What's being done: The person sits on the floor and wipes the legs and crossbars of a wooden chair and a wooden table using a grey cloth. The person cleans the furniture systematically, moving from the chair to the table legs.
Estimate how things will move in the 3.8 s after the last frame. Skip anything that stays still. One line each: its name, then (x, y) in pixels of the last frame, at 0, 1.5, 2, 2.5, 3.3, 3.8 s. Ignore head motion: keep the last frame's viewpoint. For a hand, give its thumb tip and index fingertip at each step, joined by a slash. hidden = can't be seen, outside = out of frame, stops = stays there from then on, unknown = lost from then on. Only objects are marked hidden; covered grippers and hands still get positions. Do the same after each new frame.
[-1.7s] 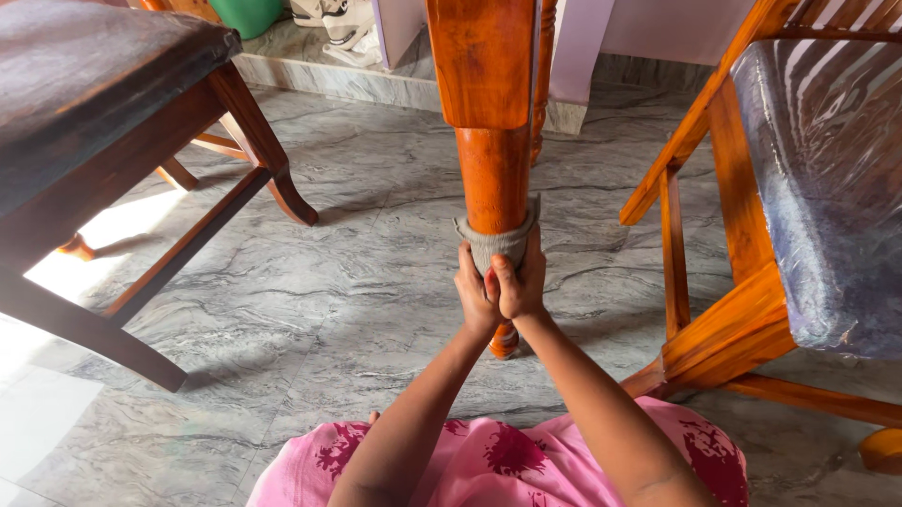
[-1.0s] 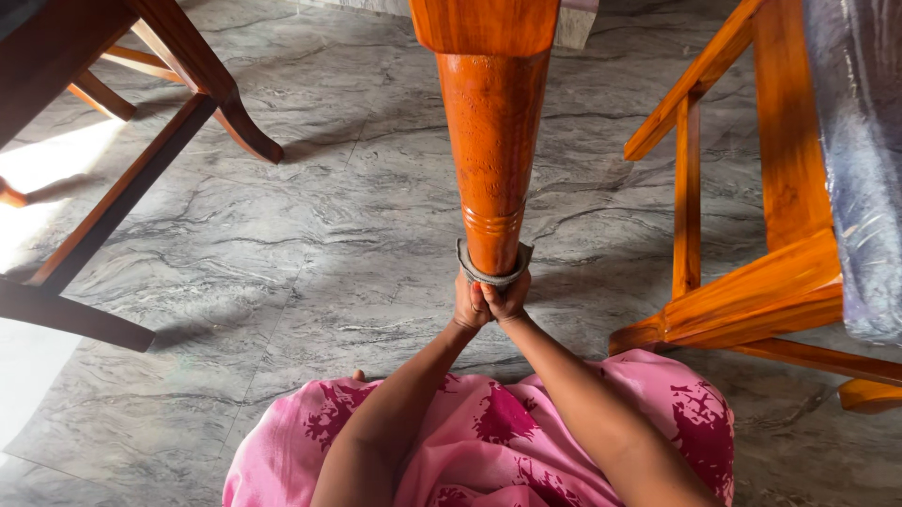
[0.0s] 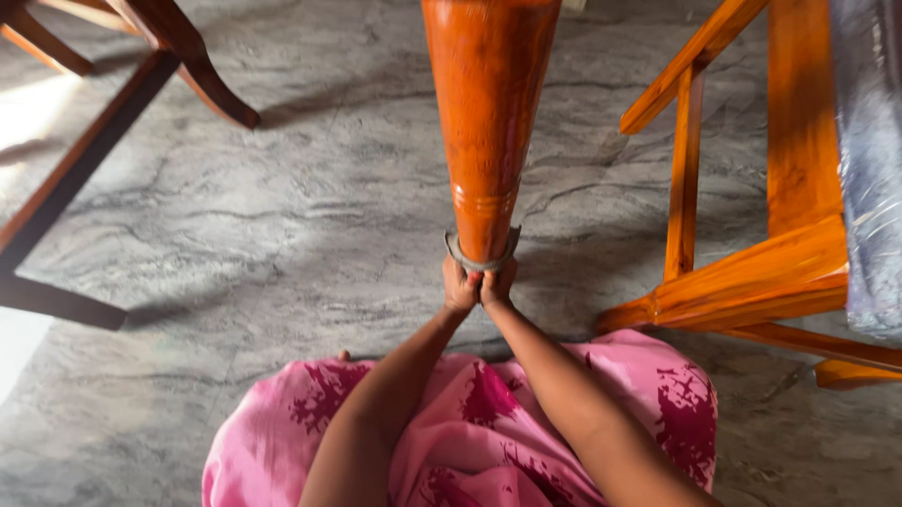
grey cloth: (482, 263) (596, 281) hidden hidden hidden hidden

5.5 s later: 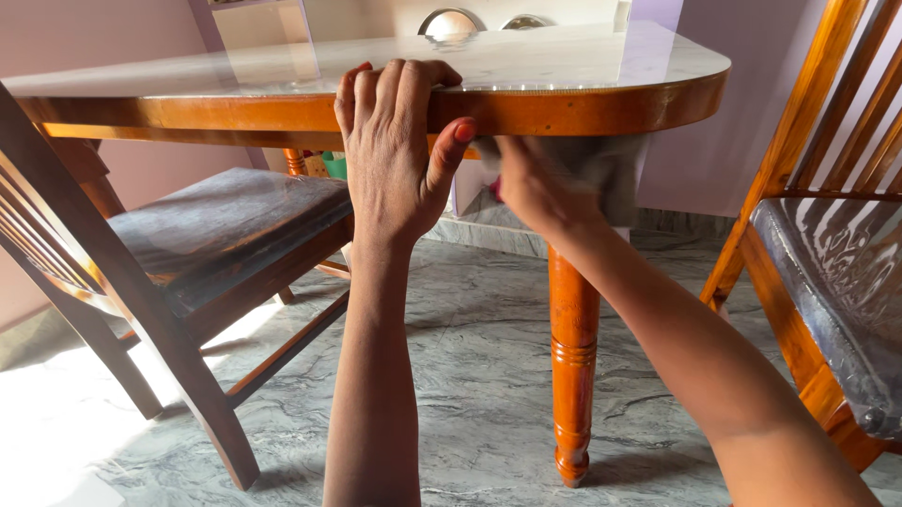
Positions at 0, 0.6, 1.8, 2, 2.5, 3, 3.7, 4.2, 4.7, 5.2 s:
grey cloth: (585, 169) (538, 178) (550, 409) (544, 423) (551, 393) (550, 391) (524, 407) (514, 410) (523, 374) (537, 355)
right hand: (494, 147)/(496, 119) (501, 200)/(599, 148) (523, 395)/(511, 372) (535, 417)/(522, 399) (526, 395)/(532, 360) (518, 370)/(547, 357) (500, 408)/(526, 396) (500, 413)/(525, 398) (525, 388)/(543, 352) (564, 360)/(551, 337)

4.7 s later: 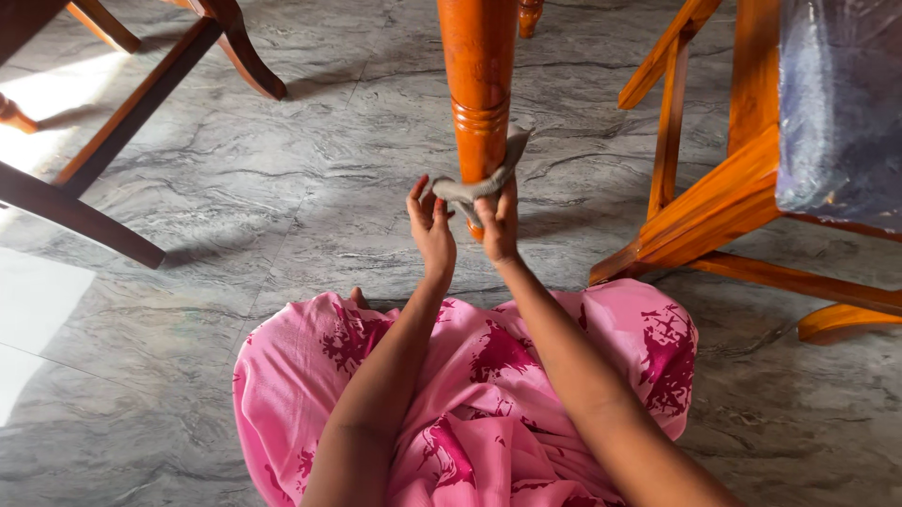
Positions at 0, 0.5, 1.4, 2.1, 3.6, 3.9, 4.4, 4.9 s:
grey cloth: (479, 187) (496, 165) (490, 226) (494, 211) (488, 164) (496, 119) (511, 168) (525, 36)
left hand: (439, 203)/(425, 182) (478, 162)/(460, 123) (457, 211)/(458, 214) (456, 176)/(484, 160) (453, 140)/(438, 104) (485, 177)/(453, 116) (529, 184)/(480, 136) (507, 52)/outside
right hand: (479, 203)/(505, 161) (529, 171)/(516, 142) (500, 204)/(514, 189) (527, 189)/(517, 172) (465, 185)/(514, 142) (479, 92)/(557, 30) (525, 149)/(509, 113) (556, 23)/outside

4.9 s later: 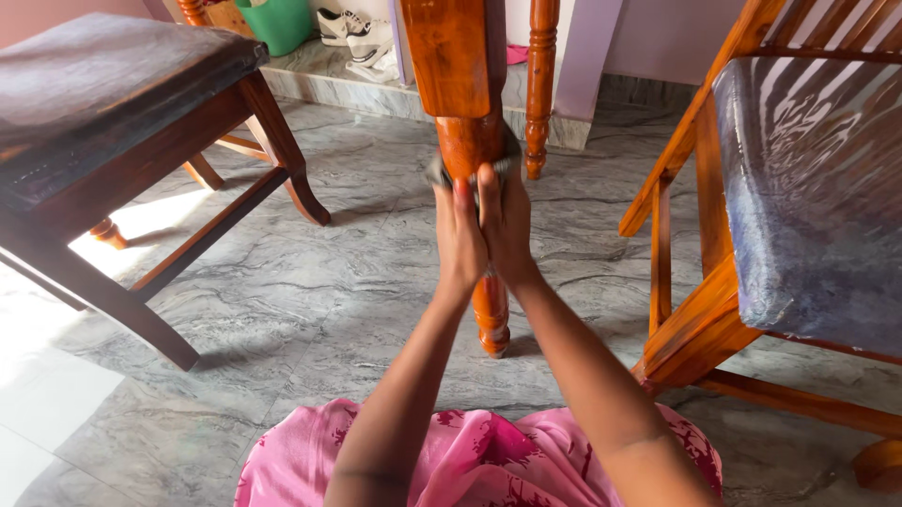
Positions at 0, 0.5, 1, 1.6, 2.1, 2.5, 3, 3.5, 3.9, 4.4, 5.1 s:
grey cloth: (472, 175) (474, 156) (412, 53) (419, 62) (419, 61) (469, 67) (445, 59) (472, 15) outside (446, 9) (476, 185)
left hand: (457, 186)/(444, 150) (441, 156)/(438, 115) outside outside outside outside outside outside outside (473, 42)/outside (496, 210)/(441, 179)
right hand: (487, 168)/(493, 134) (513, 143)/(485, 152) (514, 27)/outside (480, 85)/(498, 67) (495, 63)/(501, 46) (539, 14)/outside (470, 88)/(497, 61) outside outside (475, 35)/outside (466, 205)/(505, 155)

